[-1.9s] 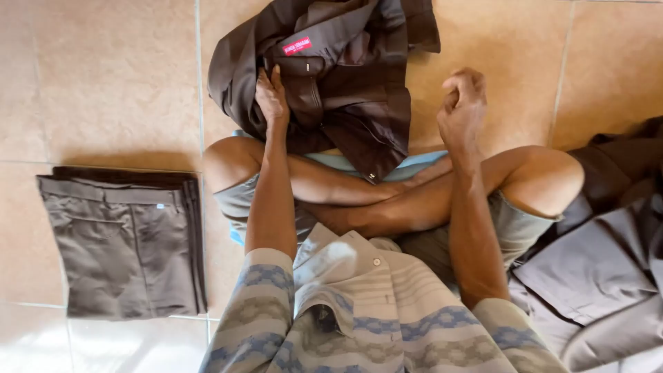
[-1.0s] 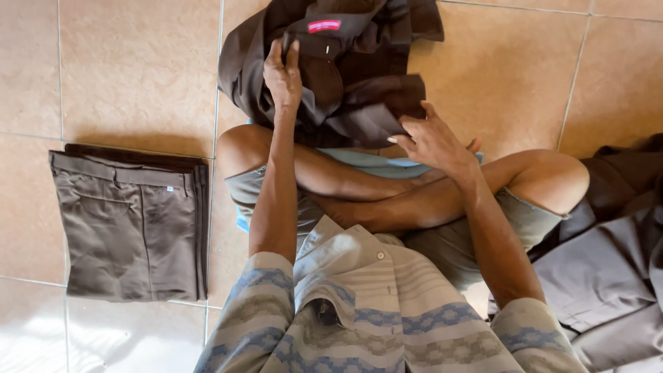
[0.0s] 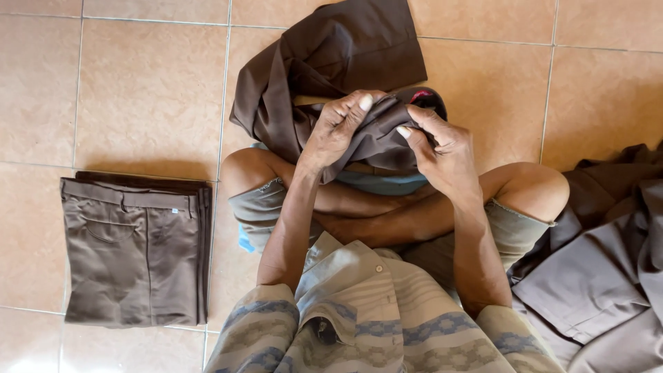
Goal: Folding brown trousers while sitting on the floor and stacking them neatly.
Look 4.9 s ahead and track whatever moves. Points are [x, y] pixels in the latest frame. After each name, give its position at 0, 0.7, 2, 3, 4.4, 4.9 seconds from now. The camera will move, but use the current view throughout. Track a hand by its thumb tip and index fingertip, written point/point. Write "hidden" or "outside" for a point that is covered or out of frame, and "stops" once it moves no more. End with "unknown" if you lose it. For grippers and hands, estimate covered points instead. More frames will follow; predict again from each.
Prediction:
brown trousers: [337, 88] [304, 82] [382, 74] [367, 90] [355, 82] [358, 79]
left hand: [370, 100]/[390, 98] [212, 65]/[210, 69] [309, 59]/[296, 61] [227, 108]/[220, 114] [225, 106]/[225, 103] [224, 106]/[225, 102]
right hand: [406, 126]/[403, 108] [347, 173]/[351, 156] [342, 152]/[351, 115] [452, 109]/[454, 113] [426, 84]/[421, 83] [414, 89]/[406, 83]

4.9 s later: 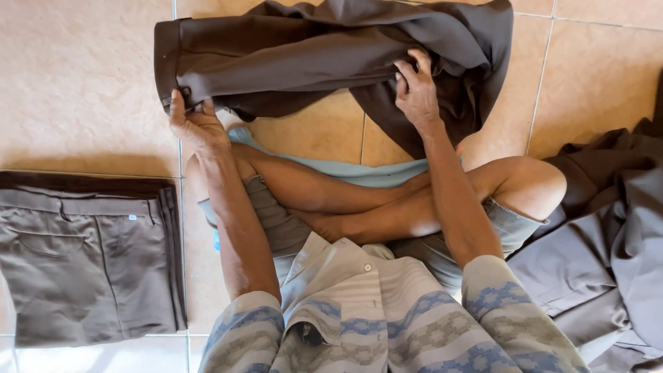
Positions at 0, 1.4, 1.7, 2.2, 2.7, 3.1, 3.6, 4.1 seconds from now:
brown trousers: [342, 60] [346, 90] [333, 96] [316, 91] [324, 100] [321, 89] [367, 79] [343, 81]
left hand: [176, 94]/[177, 86] [389, 105]/[397, 85] [323, 64]/[329, 64] [218, 59]/[217, 57] [208, 42]/[205, 38] [209, 34]/[210, 33] [264, 129]/[271, 129] [324, 143]/[323, 100]
right hand: [406, 72]/[396, 65] [409, 95]/[396, 93] [400, 87]/[402, 70] [425, 83]/[430, 74] [410, 127]/[418, 109] [428, 106]/[417, 88] [496, 114]/[490, 82] [426, 130]/[430, 102]

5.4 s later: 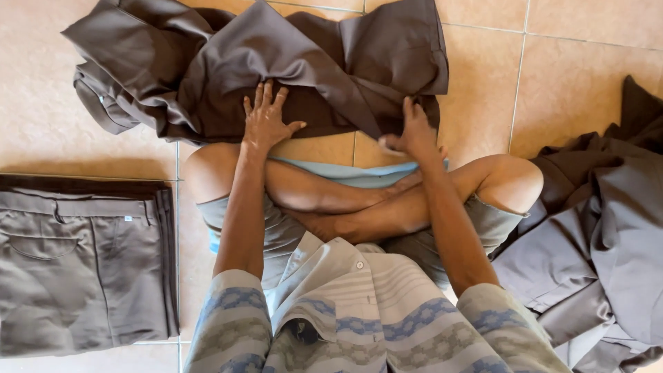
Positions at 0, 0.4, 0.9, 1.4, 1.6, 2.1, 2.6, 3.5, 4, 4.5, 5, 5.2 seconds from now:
brown trousers: [269, 73] [271, 75] [278, 71] [274, 64] [271, 69] [277, 69] [273, 81] [295, 73] [291, 74] [279, 71] stops
left hand: [305, 124]/[284, 89] [308, 131]/[283, 93] [298, 126]/[281, 85] [313, 88]/[288, 79] [346, 63]/[314, 49] [325, 102]/[319, 93] [321, 133]/[329, 131] [175, 20]/outside [260, 131]/[271, 106] [257, 133]/[265, 106] [254, 115]/[258, 103] [250, 106]/[248, 104]
right hand: [383, 137]/[408, 95] [406, 120]/[403, 121] [386, 117]/[408, 92] [387, 125]/[414, 98] [387, 124]/[415, 98] [387, 125]/[414, 99] [345, 131]/[341, 117] [495, 54]/[488, 44] [428, 124]/[430, 128] [445, 100]/[455, 103] [443, 101]/[442, 108] [442, 105]/[443, 104]

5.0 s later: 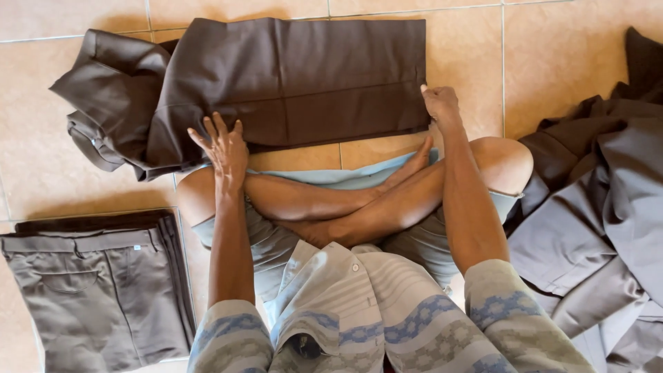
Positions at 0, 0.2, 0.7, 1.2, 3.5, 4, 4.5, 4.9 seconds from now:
brown trousers: [254, 91] [253, 91] [255, 92] [255, 95] [234, 94] [267, 92] [270, 95] [282, 88]
left hand: [237, 135]/[239, 123] [232, 128]/[230, 126] [273, 145]/[271, 126] [293, 146]/[298, 145] [319, 157]/[316, 138] [316, 151]/[308, 143] [150, 112]/[139, 152] [139, 96]/[140, 98]
right hand: [424, 91]/[425, 98] [422, 96]/[424, 94] [425, 93]/[428, 96] [422, 92]/[429, 101] [399, 53]/[412, 54] [373, 99]/[384, 77] [351, 122]/[362, 89] [351, 123]/[363, 89]

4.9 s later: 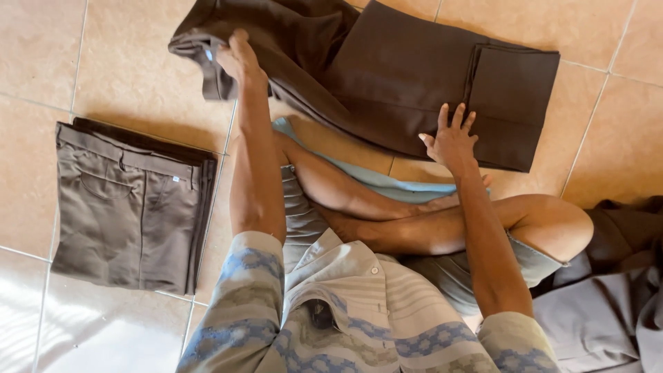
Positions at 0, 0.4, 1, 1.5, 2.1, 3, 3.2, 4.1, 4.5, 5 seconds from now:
brown trousers: [373, 78] [363, 80] [355, 79] [334, 74] [378, 82] [380, 91] [378, 87] [387, 86] [397, 94] [399, 93]
left hand: [241, 38]/[240, 40] [244, 89]/[222, 102] [413, 103]/[408, 109] [332, 94]/[325, 92] [392, 117]/[379, 105] [357, 109]/[350, 76] [357, 109]/[350, 76] [389, 128]/[388, 97] [379, 104]/[378, 87] [330, 69]/[310, 68]
right hand: [422, 134]/[446, 106] [428, 135]/[451, 107] [442, 120]/[448, 108] [478, 103]/[486, 113] [494, 123]/[526, 109] [377, 163]/[377, 125] [382, 155]/[383, 140] [525, 127]/[538, 123] [417, 123]/[446, 93] [383, 139]/[412, 104]

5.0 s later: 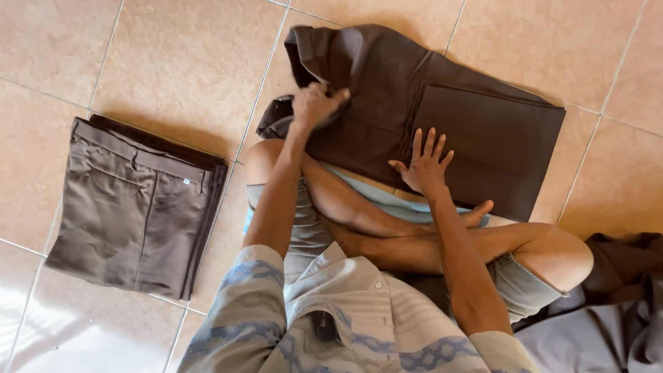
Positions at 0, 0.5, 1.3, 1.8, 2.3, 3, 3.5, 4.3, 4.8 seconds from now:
brown trousers: [409, 119] [410, 119] [411, 116] [404, 118] [402, 117] [355, 101] [407, 110] [398, 110] [404, 107]
left hand: [347, 91]/[327, 89] [301, 64]/[265, 50] [365, 108]/[359, 103] [407, 133]/[402, 128] [402, 151]/[407, 140] [381, 138]/[383, 138] [378, 153]/[377, 154] [366, 128]/[342, 107] [441, 173]/[418, 139]
right hand: [391, 160]/[421, 130] [393, 162]/[424, 134] [393, 159]/[424, 131] [502, 155]/[516, 154] [515, 156]/[527, 157] [426, 122]/[434, 125] [476, 141]/[474, 147] [440, 149]/[452, 149] [473, 118]/[468, 111]

